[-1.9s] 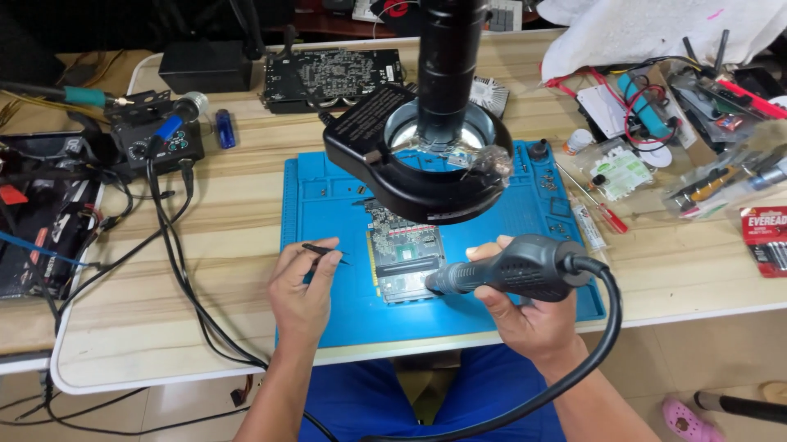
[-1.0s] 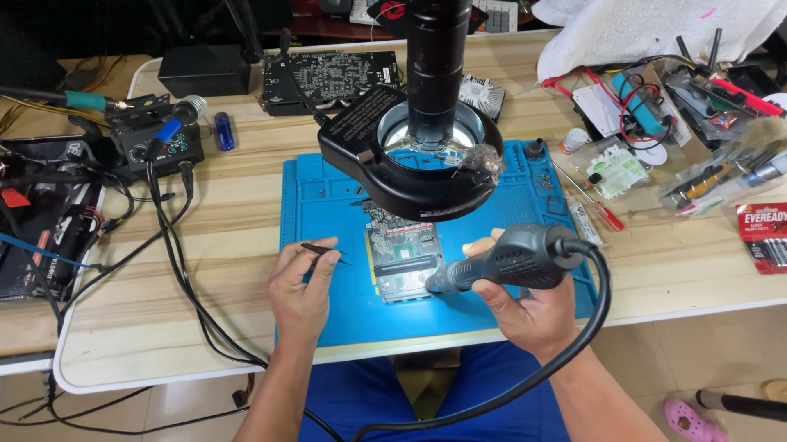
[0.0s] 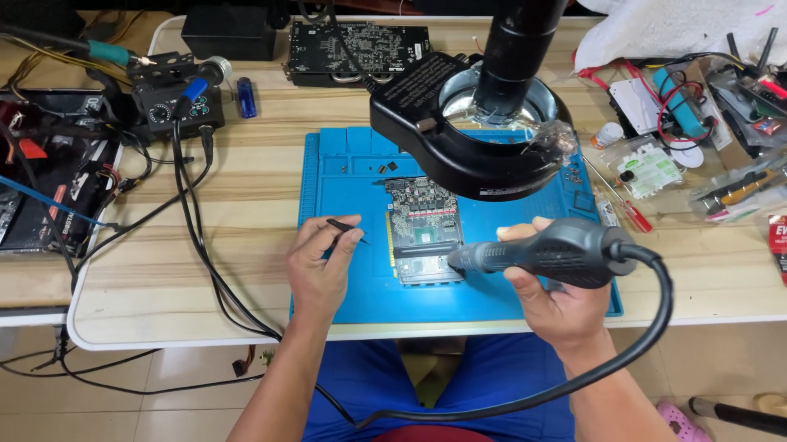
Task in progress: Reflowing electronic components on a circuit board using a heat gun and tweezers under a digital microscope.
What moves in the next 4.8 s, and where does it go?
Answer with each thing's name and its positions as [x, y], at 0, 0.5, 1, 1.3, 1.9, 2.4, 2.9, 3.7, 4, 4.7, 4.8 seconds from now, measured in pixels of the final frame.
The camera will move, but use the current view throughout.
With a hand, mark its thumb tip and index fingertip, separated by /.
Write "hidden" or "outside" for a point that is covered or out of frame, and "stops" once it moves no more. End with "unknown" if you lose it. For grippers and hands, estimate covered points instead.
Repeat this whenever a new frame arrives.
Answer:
black hot air gun: [547, 252] [546, 256] [540, 261] [546, 255] [537, 264] [527, 266] [528, 265] [535, 262] [526, 263] [533, 265] [545, 260]
right hand: [510, 271]/[534, 219] [506, 277]/[535, 224] [503, 279]/[530, 226] [506, 277]/[534, 224] [500, 280]/[529, 229] [491, 285]/[518, 233] [493, 281]/[518, 231] [498, 279]/[526, 226] [491, 282]/[518, 230] [498, 284]/[522, 230] [506, 280]/[532, 223]

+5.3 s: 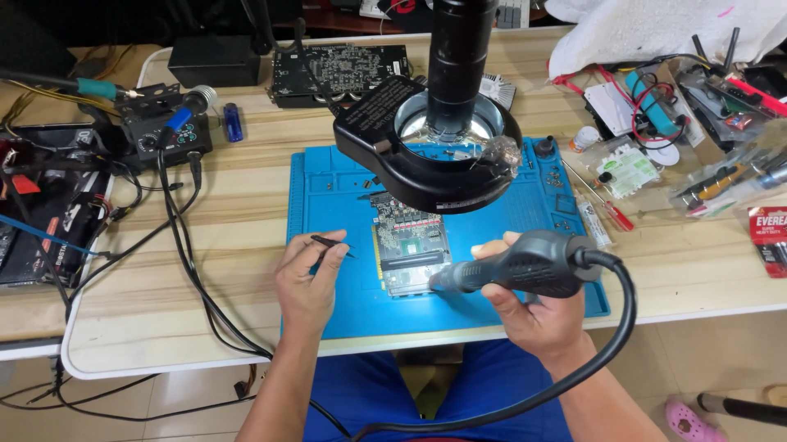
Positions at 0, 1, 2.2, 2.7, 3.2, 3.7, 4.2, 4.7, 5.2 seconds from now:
black hot air gun: [519, 266] [523, 268] [529, 258] [516, 259] [505, 260] [499, 262] [495, 266] [505, 268] [518, 261]
black tweezers: [331, 244] [332, 242] [375, 251] [382, 257] [360, 248] stops
left hand: [341, 243]/[347, 252] [341, 242]/[347, 241] [388, 256]/[383, 240] [397, 262]/[393, 251] [370, 246]/[367, 235] stops
right hand: [488, 287]/[509, 231] [491, 288]/[512, 234] [494, 281]/[515, 227] [484, 282]/[505, 229] [471, 285]/[495, 227] [469, 285]/[490, 231] [468, 288]/[488, 233] [474, 289]/[494, 234] [485, 282]/[510, 226]

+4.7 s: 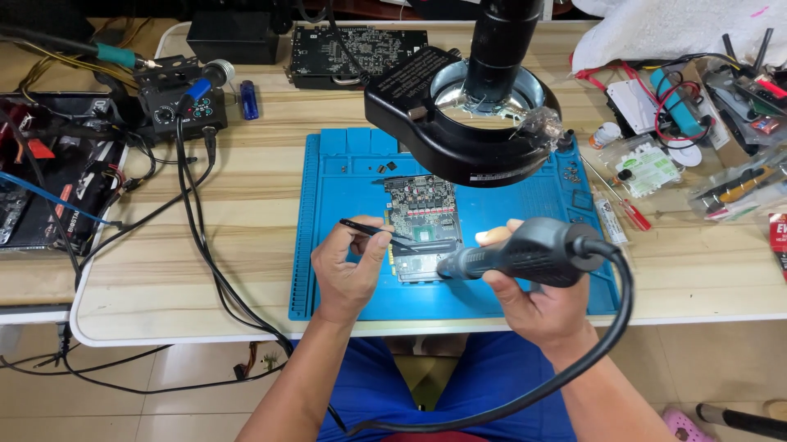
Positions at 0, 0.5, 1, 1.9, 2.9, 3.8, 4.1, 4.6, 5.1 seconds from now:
black hot air gun: [524, 255] [538, 248] [525, 244] [519, 259] [529, 255] [548, 250] [547, 250] [544, 252] [542, 254]
black tweezers: [374, 232] [373, 231] [381, 234] [386, 236] [398, 245] [408, 251] stops
left hand: [386, 232]/[383, 222] [385, 231]/[382, 220] [393, 232]/[389, 220] [396, 236]/[391, 223] [412, 249]/[407, 236] [419, 257]/[418, 242] [419, 258]/[420, 242] [420, 256]/[420, 242] [423, 254]/[424, 242]
right hand: [491, 276]/[514, 220] [503, 269]/[531, 213] [492, 267]/[515, 213] [485, 282]/[510, 227] [496, 274]/[519, 220] [514, 268]/[537, 218] [513, 268]/[536, 218] [511, 273]/[535, 220] [508, 274]/[534, 220]

